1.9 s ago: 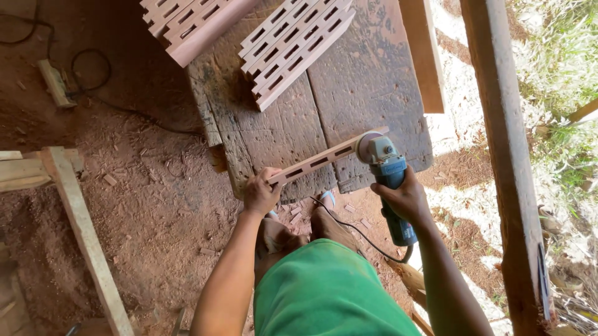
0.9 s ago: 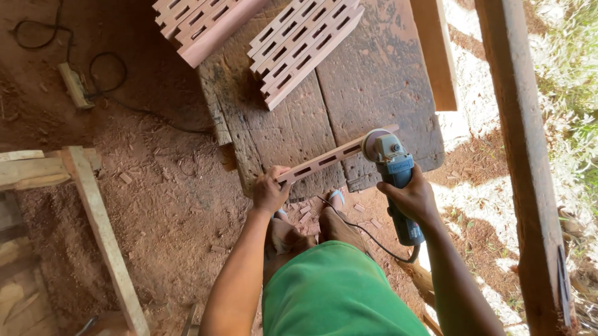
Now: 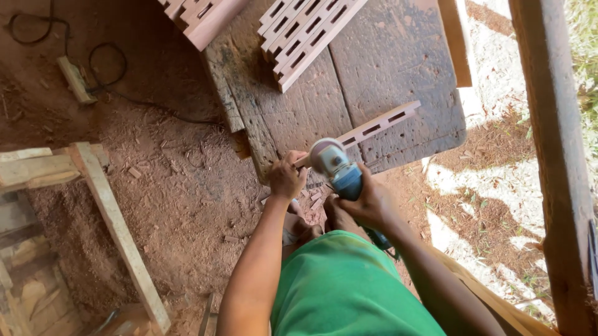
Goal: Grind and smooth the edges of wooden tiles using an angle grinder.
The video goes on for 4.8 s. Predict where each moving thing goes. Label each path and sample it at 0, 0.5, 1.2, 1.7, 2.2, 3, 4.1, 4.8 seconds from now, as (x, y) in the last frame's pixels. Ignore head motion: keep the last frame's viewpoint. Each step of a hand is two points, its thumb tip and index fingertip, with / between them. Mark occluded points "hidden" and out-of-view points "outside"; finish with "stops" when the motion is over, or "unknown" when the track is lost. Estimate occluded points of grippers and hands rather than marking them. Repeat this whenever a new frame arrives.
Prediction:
blue angle grinder: (348, 183) (388, 171) (486, 199) (451, 156) (438, 147) (382, 168) (443, 142) (512, 150)
slotted reddish wooden slat: (355, 136) (350, 138) (359, 134) (380, 136) (385, 133) (386, 134) (390, 133) (391, 133)
left hand: (302, 169)/(302, 159) (302, 168)/(301, 157) (329, 174)/(295, 151) (341, 175)/(323, 143) (341, 173)/(326, 144) (345, 174)/(322, 144) (346, 174)/(331, 145) (358, 174)/(336, 140)
right hand: (333, 203)/(350, 165) (367, 183)/(388, 155) (465, 201)/(479, 193) (423, 166)/(447, 148) (414, 156)/(439, 138) (364, 181)/(383, 154) (421, 152)/(444, 137) (477, 144)/(496, 146)

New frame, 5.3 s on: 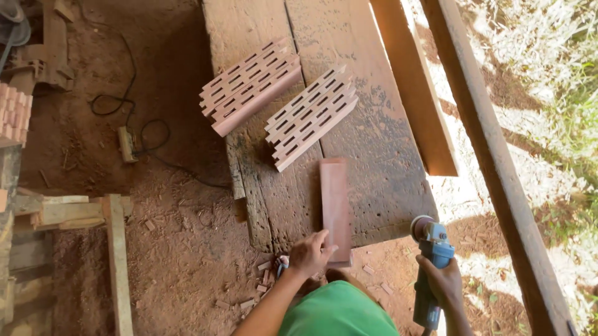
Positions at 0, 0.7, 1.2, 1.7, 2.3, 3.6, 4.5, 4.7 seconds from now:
blue angle grinder: (435, 261) (420, 258) (395, 230) (368, 230) (331, 232) (375, 222) (393, 227) (376, 229)
left hand: (331, 244)/(325, 231) (337, 231)/(332, 201) (304, 244)/(286, 217) (304, 240)/(290, 213) (306, 239)/(291, 212) (299, 244)/(283, 218) (298, 242)/(288, 212) (296, 240)/(286, 211)
right hand: (418, 259)/(432, 257) (401, 260)/(415, 250) (370, 236)/(392, 226) (346, 239)/(368, 228) (313, 244)/(331, 224) (354, 228)/(375, 217) (368, 234)/(390, 226) (354, 237)/(376, 227)

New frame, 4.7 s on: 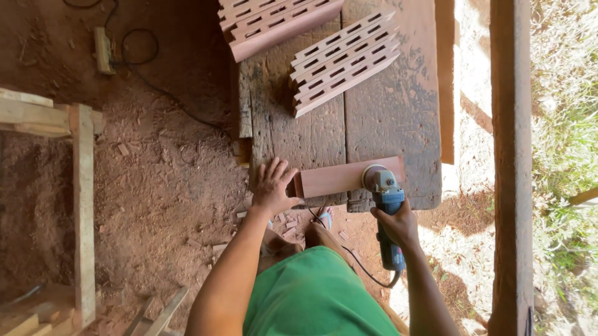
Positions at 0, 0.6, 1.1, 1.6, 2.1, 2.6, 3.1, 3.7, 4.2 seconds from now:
blue angle grinder: (389, 208) (347, 209) (331, 208) (327, 208) (359, 210) (390, 204) (404, 205) (368, 197) (326, 201)
slotted reddish wooden slat: (348, 177) (346, 173) (345, 174) (343, 174) (343, 174) (338, 174) (335, 174) (334, 168) (331, 167)
left hand: (300, 201)/(295, 170) (298, 201)/(294, 169) (298, 201)/(294, 168) (297, 200)/(293, 168) (295, 199)/(293, 170) (290, 200)/(287, 169) (293, 205)/(288, 166) (285, 191)/(287, 164) (282, 192)/(283, 163)
right hand: (365, 211)/(386, 205) (323, 216)/(346, 205) (307, 218)/(331, 201) (306, 217)/(329, 194) (337, 217)/(359, 200) (364, 208)/(386, 200) (377, 203)/(397, 200) (349, 202)/(369, 190) (312, 212)/(328, 189)

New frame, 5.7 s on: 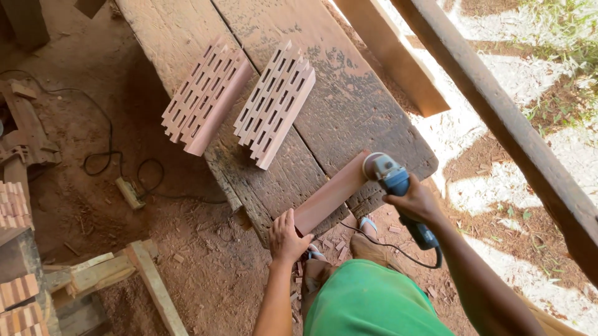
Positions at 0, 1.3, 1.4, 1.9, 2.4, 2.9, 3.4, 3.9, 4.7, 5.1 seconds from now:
blue angle grinder: (398, 188) (357, 199) (361, 196) (380, 183) (457, 190) (459, 200) (427, 188) (422, 179) (363, 212) (390, 189)
slotted reddish wooden slat: (335, 193) (332, 194) (332, 194) (329, 197) (326, 190) (348, 178) (353, 181) (354, 190) stops
left hand: (311, 238)/(291, 210) (306, 236)/(291, 210) (306, 237)/(291, 210) (306, 236)/(291, 211) (328, 243)/(302, 222) (336, 176)/(351, 158) (349, 208)/(326, 178) (331, 232)/(315, 208) stops
right hand: (376, 201)/(395, 182) (346, 215)/(356, 189) (349, 211)/(361, 186) (362, 196)/(378, 172) (436, 190)/(450, 182) (441, 204)/(454, 192) (412, 198)/(424, 180) (399, 191)/(418, 173) (354, 228)/(359, 198) (373, 207)/(385, 183)

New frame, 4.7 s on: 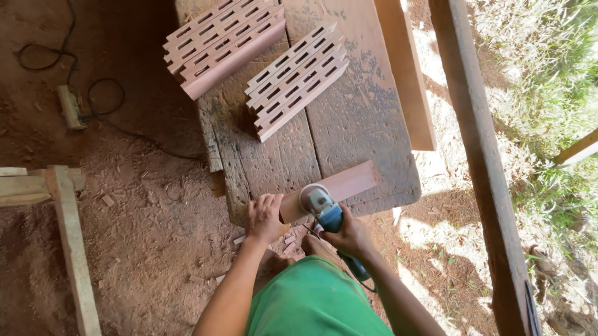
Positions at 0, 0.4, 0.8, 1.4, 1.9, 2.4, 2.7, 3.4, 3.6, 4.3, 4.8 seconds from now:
blue angle grinder: (332, 221) (364, 209) (399, 203) (389, 201) (336, 216) (308, 225) (318, 221) (359, 220) (338, 226) (317, 235) (365, 219)
left hand: (289, 222)/(282, 196) (290, 223)/(284, 195) (290, 222)/(284, 192) (289, 222)/(278, 194) (291, 220)/(280, 190) (290, 220)/(281, 190) (291, 220)/(282, 189) (289, 219)/(279, 188) (288, 218)/(279, 187) (277, 225)/(266, 197) (278, 224)/(268, 195)
right hand: (317, 234)/(332, 206) (342, 220)/(360, 201) (375, 206)/(395, 197) (362, 208)/(385, 199) (312, 228)/(334, 212) (284, 239)/(306, 220) (293, 235)/(316, 217) (333, 223)/(354, 216) (314, 233)/(335, 220) (296, 248)/(318, 230) (340, 228)/(362, 214)

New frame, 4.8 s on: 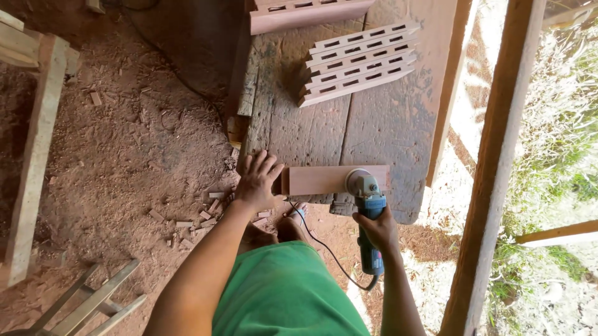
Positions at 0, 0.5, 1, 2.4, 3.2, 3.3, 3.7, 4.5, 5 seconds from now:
blue angle grinder: (371, 214) (408, 215) (384, 212) (328, 197) (388, 209) (398, 217) (365, 212) (310, 198) (351, 201)
slotted reddish wooden slat: (335, 180) (336, 181) (328, 178) (320, 169) (314, 172) (310, 175) stops
left hand: (281, 197)/(281, 166) (282, 201)/(280, 168) (280, 198)/(287, 168) (266, 190)/(272, 157) (262, 193)/(266, 160) (258, 191)/(262, 158) stops
right hand: (346, 215)/(366, 209) (386, 208)/(401, 209) (364, 213)/(381, 210) (317, 203)/(332, 186) (372, 205)/(387, 202) (385, 212)/(398, 210) (349, 215)/(367, 203) (300, 209)/(317, 191) (338, 207)/(355, 194)

